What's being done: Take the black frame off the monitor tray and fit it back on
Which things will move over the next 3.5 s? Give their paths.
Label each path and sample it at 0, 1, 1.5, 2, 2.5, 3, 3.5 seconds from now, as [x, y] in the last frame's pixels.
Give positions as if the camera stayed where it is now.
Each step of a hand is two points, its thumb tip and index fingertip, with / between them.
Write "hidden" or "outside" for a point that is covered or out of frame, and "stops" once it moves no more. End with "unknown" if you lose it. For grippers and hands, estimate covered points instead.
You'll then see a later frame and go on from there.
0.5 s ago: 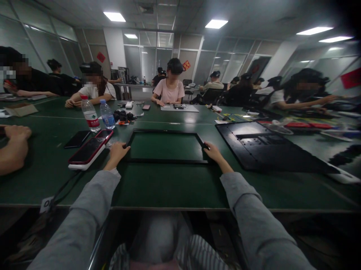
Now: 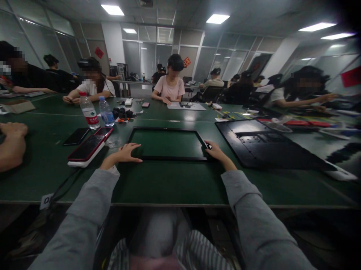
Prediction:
black rectangular monitor frame: [166, 144] [172, 118] [168, 105] [176, 114] [170, 130] [169, 134] [170, 135]
black plastic monitor tray: [264, 144] [266, 144] [212, 139] [178, 135] [170, 135] stops
left hand: [140, 158]/[140, 147] [139, 141]/[135, 140] [135, 136]/[131, 137] [137, 140]/[133, 138] [139, 147]/[136, 143] [141, 149]/[138, 146] [132, 139]/[129, 134]
right hand: [206, 149]/[203, 142] [265, 145]/[284, 136] unknown

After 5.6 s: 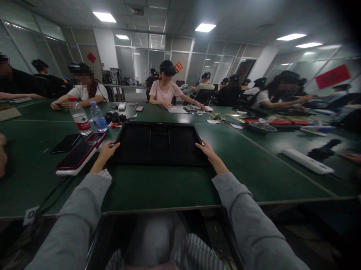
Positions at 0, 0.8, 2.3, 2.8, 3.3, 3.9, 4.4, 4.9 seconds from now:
black rectangular monitor frame: [160, 143] [160, 144] hidden hidden [225, 122] [158, 133] [156, 144] [156, 146]
black plastic monitor tray: [160, 143] [160, 144] hidden hidden [243, 141] stops
left hand: [119, 143]/[116, 144] [117, 141]/[115, 146] [115, 146]/[116, 140] [116, 146]/[116, 141] [116, 145]/[116, 140] [119, 140]/[115, 136] [118, 147]/[117, 146] [118, 148]/[116, 147]

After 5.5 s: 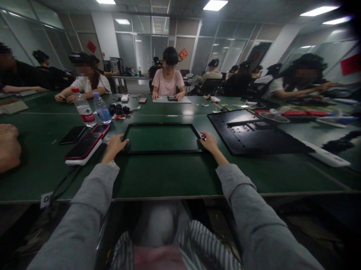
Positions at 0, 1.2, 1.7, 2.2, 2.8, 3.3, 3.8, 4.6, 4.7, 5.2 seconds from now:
black rectangular monitor frame: [162, 138] [167, 119] [167, 123] [169, 125] [169, 129] [167, 131] [166, 130] [166, 129] [166, 132] [169, 134]
black plastic monitor tray: [254, 132] [239, 127] [175, 128] [169, 129] [169, 129] [167, 131] [166, 130] [166, 129] [166, 132] [169, 133]
left hand: [128, 140]/[125, 136] [138, 140]/[133, 140] [138, 141]/[133, 139] [140, 143]/[137, 140] [137, 136]/[131, 129] [127, 136]/[126, 134] [127, 136]/[125, 135] [127, 133]/[125, 134] [127, 134]/[125, 135] [126, 134]/[125, 138]
right hand: [201, 140]/[200, 133] [243, 142]/[263, 144] [212, 130]/[211, 127] [205, 134]/[209, 124] [207, 137]/[209, 129] [205, 136]/[206, 129] [207, 136]/[208, 129] [201, 135]/[204, 128] [202, 135]/[205, 128] [206, 134]/[207, 128]

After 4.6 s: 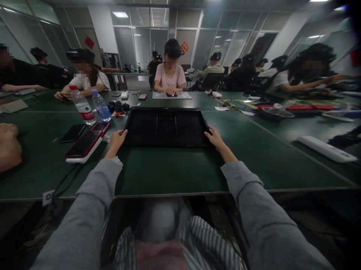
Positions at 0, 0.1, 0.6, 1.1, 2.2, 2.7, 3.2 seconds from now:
black rectangular monitor frame: [166, 127] [166, 130] [169, 131] [197, 124] hidden [191, 113] [172, 118]
black plastic monitor tray: [166, 127] [166, 129] [169, 131] [197, 124] [257, 127] stops
right hand: [202, 133]/[205, 125] [203, 132]/[206, 125] [207, 132]/[208, 125] [224, 131]/[230, 123] unknown

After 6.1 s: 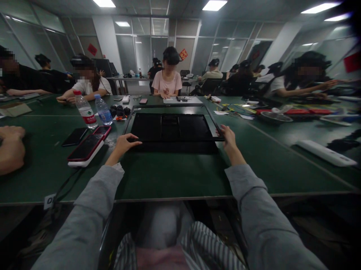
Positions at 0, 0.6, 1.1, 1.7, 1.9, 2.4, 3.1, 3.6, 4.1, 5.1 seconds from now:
black rectangular monitor frame: [172, 124] [170, 130] [169, 132] [169, 132] [169, 132] [169, 132] [164, 133] [167, 136] [185, 129] [259, 128]
black plastic monitor tray: [170, 130] [170, 130] [169, 132] [169, 132] [169, 132] [170, 132] [164, 133] [167, 136] [185, 129] [255, 130]
left hand: [142, 142]/[137, 140] [143, 150]/[139, 147] [131, 136]/[127, 132] [130, 137]/[129, 137] [131, 137]/[129, 138] [131, 137]/[130, 136] [126, 135]/[123, 137] [125, 135]/[124, 139] stops
right hand: [221, 124]/[217, 126] [211, 136]/[209, 130] [208, 135]/[207, 130] [208, 135]/[208, 131] [206, 133]/[206, 129] [206, 133]/[207, 129] [204, 135]/[204, 130] [204, 135]/[203, 128] [218, 133]/[220, 128] [264, 142]/[294, 134]

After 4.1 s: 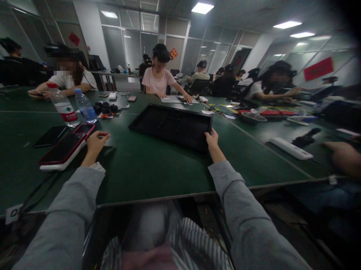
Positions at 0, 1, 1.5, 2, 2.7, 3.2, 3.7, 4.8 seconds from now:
black rectangular monitor frame: [174, 127] [240, 127] [196, 111] [161, 117] [153, 137] [154, 137] [154, 135] [156, 127]
black plastic monitor tray: [174, 127] [237, 129] stops
left hand: [109, 136]/[107, 136] [110, 137]/[108, 138] [111, 136]/[107, 135] [114, 130]/[106, 124] [114, 140]/[113, 142] [115, 140]/[114, 141] [122, 139]/[119, 134] [127, 141]/[123, 140]
right hand: [205, 132]/[206, 127] [244, 139]/[267, 132] [208, 126]/[216, 115] [201, 127]/[209, 120] [193, 139]/[192, 136] [193, 139]/[191, 135] [192, 138]/[192, 132] unknown

